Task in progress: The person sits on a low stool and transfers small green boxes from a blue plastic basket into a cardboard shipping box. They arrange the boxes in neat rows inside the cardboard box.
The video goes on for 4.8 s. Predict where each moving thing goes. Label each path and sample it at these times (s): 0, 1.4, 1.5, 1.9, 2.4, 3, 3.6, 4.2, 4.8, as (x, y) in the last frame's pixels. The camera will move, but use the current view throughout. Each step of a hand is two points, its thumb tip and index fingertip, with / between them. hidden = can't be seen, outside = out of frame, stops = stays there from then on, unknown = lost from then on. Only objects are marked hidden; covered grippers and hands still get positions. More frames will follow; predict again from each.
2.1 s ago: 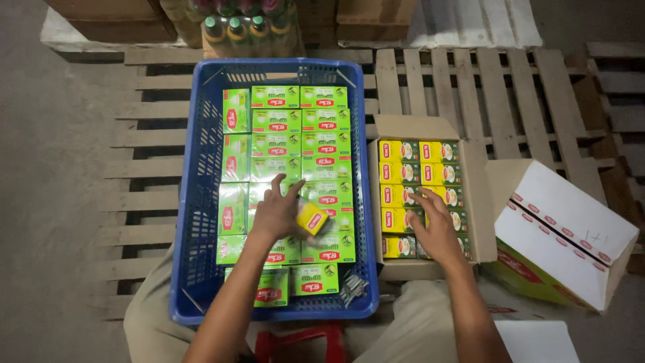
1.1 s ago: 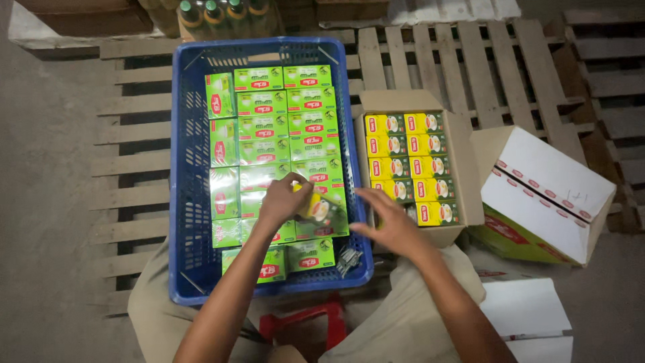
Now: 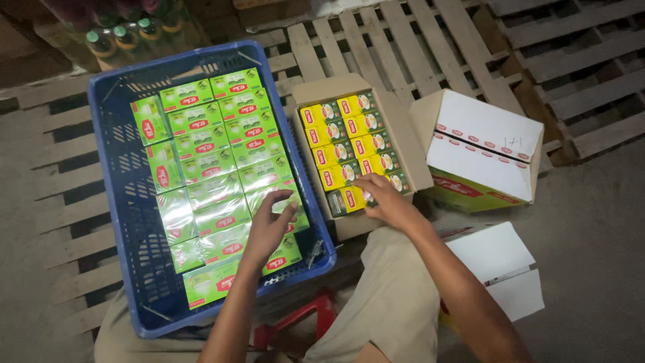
small yellow tea box: (359, 197) (356, 197) (355, 193) (354, 189) (376, 186) (376, 186) (376, 186) hidden hidden
yellow-sided tea carton with white flaps: (357, 153) (357, 153) (357, 153) (357, 153) (354, 148) (358, 149) (360, 148) (364, 142) (364, 141)
left hand: (297, 203)/(292, 193) (354, 209)/(336, 186) (367, 209)/(346, 189) (377, 205)/(344, 189) (355, 195)/(323, 180) (363, 198)/(336, 186) (359, 200)/(338, 186) (350, 191)/(338, 185) (338, 135)/(312, 123)
right hand: (367, 208)/(355, 184) (354, 204)/(353, 175) (355, 206)/(361, 175) (364, 211)/(359, 174) (413, 169)/(426, 155) (422, 165)/(415, 159) (433, 189)/(430, 198) (414, 192)/(412, 173) (371, 189)/(388, 157)

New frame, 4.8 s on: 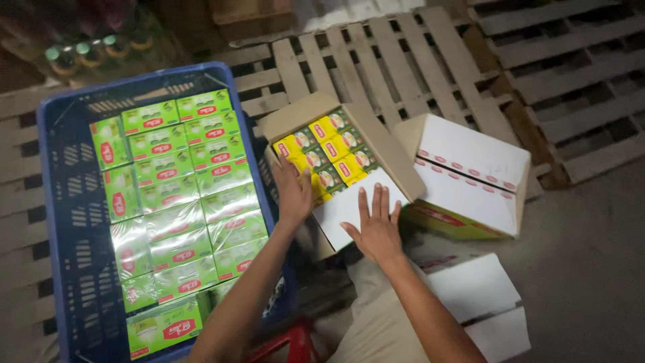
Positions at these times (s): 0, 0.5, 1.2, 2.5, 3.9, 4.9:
yellow-sided tea carton with white flaps: (338, 171) (340, 174) (343, 182) (329, 182) (355, 173) (347, 176)
left hand: (306, 168)/(281, 154) (278, 120)/(245, 100) (347, 186)/(328, 161) (329, 192)/(304, 166) (321, 205)/(284, 200) (335, 200)/(300, 181)
right hand: (342, 224)/(361, 190) (338, 221)/(354, 184) (351, 211)/(355, 187) (365, 202)/(399, 176) (405, 189)/(419, 186) (386, 195)/(402, 193)

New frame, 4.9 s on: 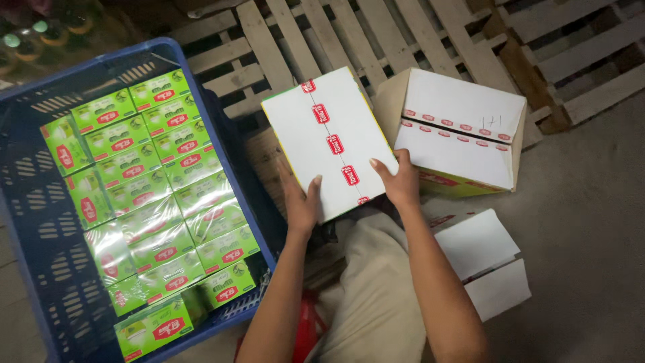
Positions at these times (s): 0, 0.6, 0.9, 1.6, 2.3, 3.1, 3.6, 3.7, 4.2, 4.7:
yellow-sided tea carton with white flaps: (331, 144) (331, 146) (330, 152) (536, 233) (504, 288) (518, 288) (509, 286) (510, 284) (524, 292) (516, 283)
left hand: (316, 172)/(277, 157) (326, 151)/(291, 142) (320, 168)/(285, 151) (555, 255)/(549, 190) (523, 287)/(523, 246) (508, 272)/(514, 246) (498, 274)/(486, 247) (488, 282)/(481, 249) (498, 286)/(505, 276) (408, 156)/(411, 136)
right hand: (372, 161)/(389, 156) (351, 152)/(371, 121) (367, 164)/(383, 136) (557, 309)/(608, 307) (522, 326)/(541, 335) (553, 322)/(569, 331) (534, 323)/(555, 335) (537, 325)/(556, 336) (561, 320)/(585, 317) (527, 173)/(556, 163)

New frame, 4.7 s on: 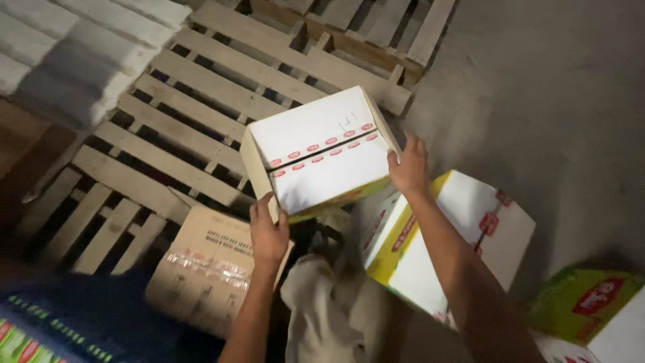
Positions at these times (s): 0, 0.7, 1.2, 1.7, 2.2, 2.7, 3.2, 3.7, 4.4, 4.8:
green and white carton marked 1+1: (321, 153) (319, 149) (242, 186) (190, 269) (170, 273) (160, 277) (166, 272) (170, 275) (166, 289) (173, 289)
left hand: (281, 212)/(271, 193) (272, 203)/(267, 198) (126, 264)/(130, 253) (132, 330)/(68, 335) outside/(156, 350) outside/(159, 341) outside/(147, 347) outside/(148, 348) outside outside
right hand: (392, 152)/(406, 129) (403, 141)/(401, 154) (349, 205)/(356, 185) (284, 298)/(295, 276) (235, 348)/(262, 307) outside (229, 302)/(246, 272) (222, 282)/(232, 269) outside/(186, 319) (189, 362)/(184, 359)

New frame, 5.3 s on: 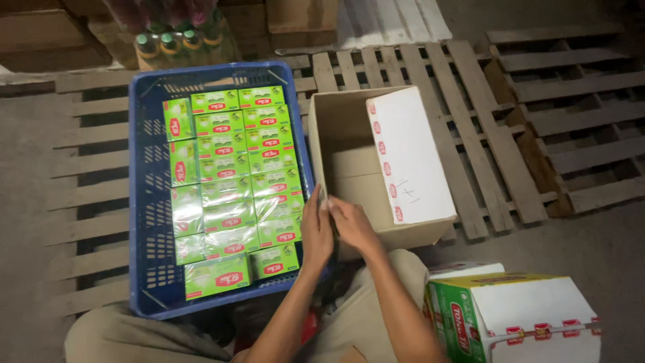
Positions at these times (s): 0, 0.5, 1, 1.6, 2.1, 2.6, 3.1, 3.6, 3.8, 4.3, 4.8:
green and white carton marked 1+1: (381, 169) (375, 167) (374, 164) (370, 163) (374, 161) (380, 158) (370, 155) stops
small green tea box: (217, 276) (217, 276) (217, 276) (217, 276) (217, 276) (217, 276) (218, 277) (221, 265) (210, 262) (222, 248) (300, 208)
left hand: (323, 202)/(318, 183) (331, 211)/(328, 185) (338, 212)/(351, 199) (339, 211)/(358, 202) (335, 202)/(352, 192) (245, 250)/(252, 230) (204, 297)/(208, 252) (210, 290)/(207, 243) (209, 269)/(197, 237) (207, 240)/(201, 223) (292, 199)/(286, 172)
right hand: (331, 204)/(323, 197) (349, 198)/(355, 188) (403, 186)/(432, 157) (445, 183)/(441, 187) (442, 179)/(442, 177) (442, 172)/(456, 170) (443, 177)/(454, 168) (368, 212)/(367, 197) (353, 207)/(352, 197) (306, 222)/(307, 203) (315, 233)/(306, 185)

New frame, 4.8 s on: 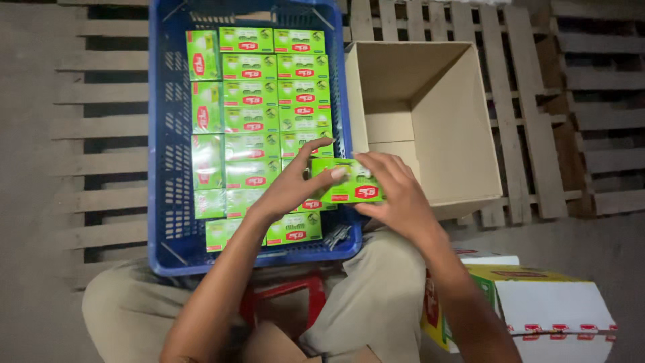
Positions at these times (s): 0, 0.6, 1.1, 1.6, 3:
small green tea box: (348, 182) (436, 116) (410, 98) (399, 106) (400, 107)
left hand: (342, 171)/(332, 137) (394, 180)/(399, 168) (382, 187)/(392, 172) (378, 195)/(388, 179) (382, 178)/(389, 164)
right hand: (354, 209)/(354, 156) (435, 141)/(438, 103) (414, 108)/(412, 98) (409, 121)/(405, 107) (388, 132)/(385, 118)

